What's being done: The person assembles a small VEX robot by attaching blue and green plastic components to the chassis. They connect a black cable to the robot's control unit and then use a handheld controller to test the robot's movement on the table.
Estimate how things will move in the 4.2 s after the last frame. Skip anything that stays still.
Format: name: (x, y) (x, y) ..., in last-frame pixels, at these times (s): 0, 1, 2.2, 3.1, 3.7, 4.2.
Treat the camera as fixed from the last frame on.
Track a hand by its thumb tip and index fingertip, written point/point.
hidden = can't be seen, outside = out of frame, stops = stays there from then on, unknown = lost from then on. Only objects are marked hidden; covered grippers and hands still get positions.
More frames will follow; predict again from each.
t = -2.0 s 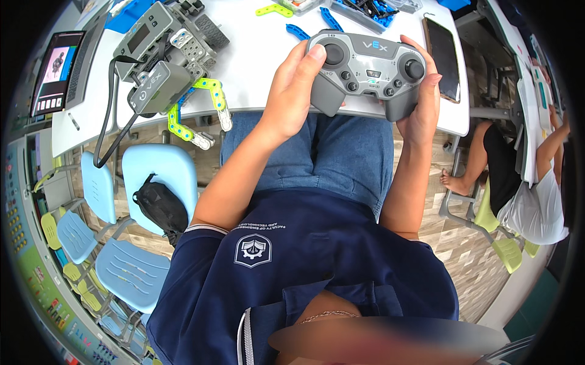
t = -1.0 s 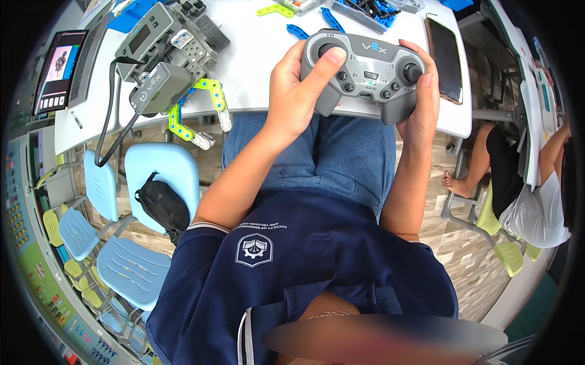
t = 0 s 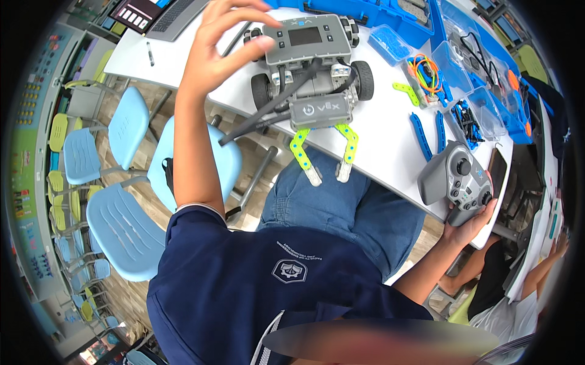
grey VEX handheld controller: (460, 182) (467, 208) (468, 206) (458, 185) (454, 180) (453, 180)
grey VEX robot with green claw: (313, 80) (313, 80) (313, 80) (312, 79) (307, 69) (290, 52)
left hand: (263, 44)/(271, 22) (333, 30)/(345, 29) (275, 59)/(325, 10) (298, 75)/(297, 0) (288, 61)/outside (273, 46)/outside
right hand: (495, 201)/(485, 172) (500, 219)/(490, 194) (502, 215)/(492, 191) (495, 202)/(484, 176) (493, 199)/(482, 171) (492, 197)/(480, 170)

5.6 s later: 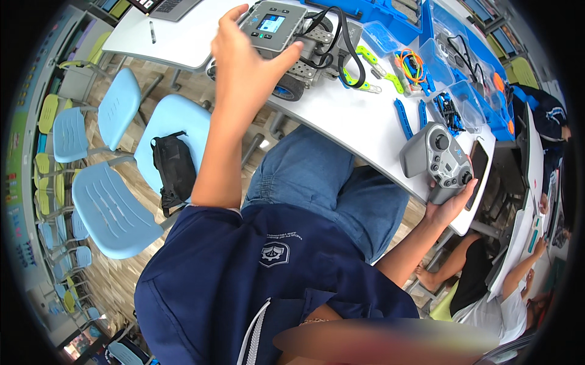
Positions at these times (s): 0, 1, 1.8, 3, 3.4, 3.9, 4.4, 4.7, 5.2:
grey VEX handheld controller: (440, 161) (449, 164) (419, 152) (416, 153) (418, 155) (417, 156) (422, 162) stops
left hand: (298, 44)/(243, 7) (307, 250)/(370, 187) (413, 126)/(419, 112) (406, 127)/(415, 109) (405, 158)/(418, 113) (405, 159)/(417, 115) (410, 166)/(422, 124) (413, 168)/(424, 124) (399, 171)/(402, 111)
right hand: (476, 181)/(466, 157) (482, 183)/(470, 161) (453, 162)/(450, 145) (453, 165)/(448, 146) (457, 168)/(450, 147) (456, 171)/(450, 149) (460, 173)/(453, 150) stops

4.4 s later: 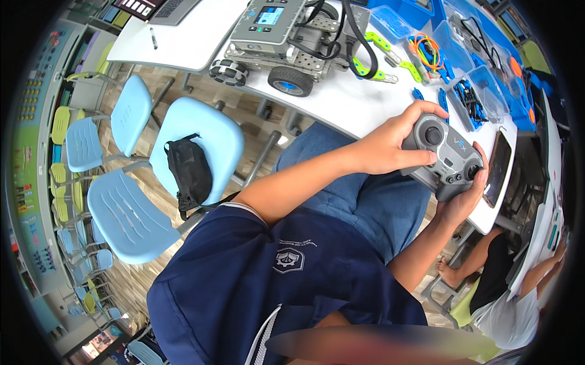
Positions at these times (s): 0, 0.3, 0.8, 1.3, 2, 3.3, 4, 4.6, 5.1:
grey VEX handheld controller: (444, 157) (444, 156) (447, 154) (452, 155) (436, 150) (437, 145) (446, 149) (449, 151) (453, 155)
grey VEX robot with green claw: (292, 44) (292, 44) (292, 44) (292, 44) (307, 30) (296, 27) (296, 35) (302, 38) (298, 40)
left hand: (433, 163)/(443, 116) (436, 164)/(445, 116) (420, 169)/(421, 102) (279, 59)/(235, 27) (296, 25)/outside (273, 17)/outside (294, 33)/(248, 18) (300, 40)/(252, 11) (246, 25)/outside
right hand: (484, 168)/(476, 143) (485, 171)/(476, 144) (485, 172)/(479, 146) (489, 173)/(481, 144) (468, 159)/(470, 137) (469, 154)/(471, 137) (482, 163)/(478, 139) (485, 166)/(479, 141) (489, 170)/(481, 144)

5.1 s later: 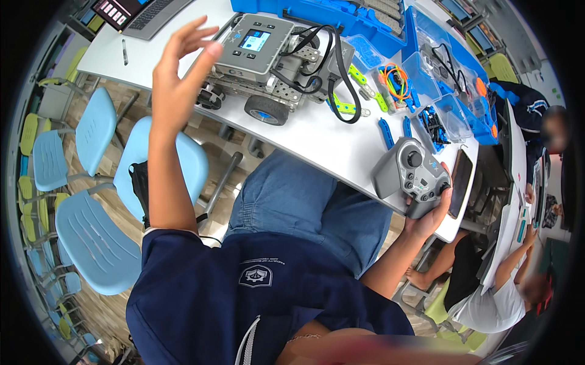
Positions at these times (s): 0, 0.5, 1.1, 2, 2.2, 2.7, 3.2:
grey VEX handheld controller: (415, 176) (421, 178) (421, 183) (419, 183) (420, 182) (423, 185) (405, 172)
left hand: (222, 52)/(208, 18) (254, 28)/outside (258, 54)/(237, 16) outside outside outside outside
right hand: (451, 188)/(443, 163) (454, 192)/(446, 167) (457, 194)/(450, 171) (454, 195)/(448, 171) (455, 196)/(448, 173) (454, 196)/(446, 171) (436, 185)/(436, 165)

